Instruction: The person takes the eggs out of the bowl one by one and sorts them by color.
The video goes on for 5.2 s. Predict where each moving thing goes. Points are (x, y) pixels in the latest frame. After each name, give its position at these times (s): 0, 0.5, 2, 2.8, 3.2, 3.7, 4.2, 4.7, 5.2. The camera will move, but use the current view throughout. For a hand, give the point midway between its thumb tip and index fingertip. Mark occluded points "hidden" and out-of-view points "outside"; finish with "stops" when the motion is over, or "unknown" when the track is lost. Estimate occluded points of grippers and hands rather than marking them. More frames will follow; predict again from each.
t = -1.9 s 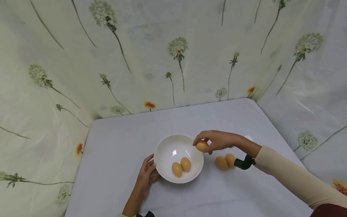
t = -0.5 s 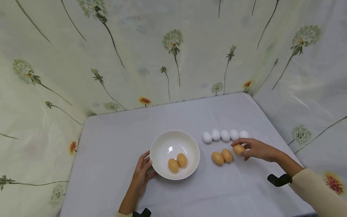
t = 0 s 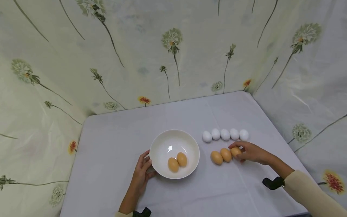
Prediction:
brown egg: (182, 159) (182, 159) (182, 159) (182, 159) (181, 160) (179, 159) (178, 157) (181, 150) (207, 136)
right hand: (237, 151) (236, 152) (212, 141) (185, 151) (184, 155) (182, 156) (182, 157) (183, 149) (207, 136)

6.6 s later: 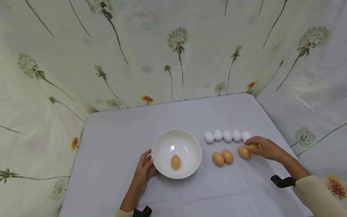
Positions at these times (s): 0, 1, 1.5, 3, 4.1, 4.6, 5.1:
right hand: (251, 146) (251, 150) (250, 150) (214, 136) (184, 150) (181, 158) (178, 161)

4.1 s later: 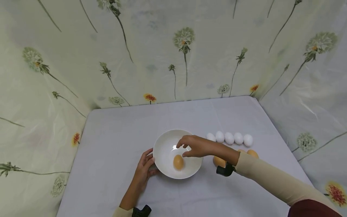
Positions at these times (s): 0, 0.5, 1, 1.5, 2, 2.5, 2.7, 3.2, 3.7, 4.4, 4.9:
brown egg: (178, 162) (178, 162) (176, 161) (177, 162) (182, 154) (217, 134) (233, 133) (263, 142) (266, 151) (264, 154) (261, 155)
right hand: (187, 151) (183, 158) (180, 162) (181, 162) (186, 155) (216, 136) (231, 134) (260, 142) (263, 150) (260, 153) (260, 154)

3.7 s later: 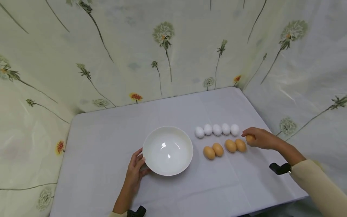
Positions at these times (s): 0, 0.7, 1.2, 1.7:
brown egg: (250, 139) (249, 142) (246, 144) (246, 145)

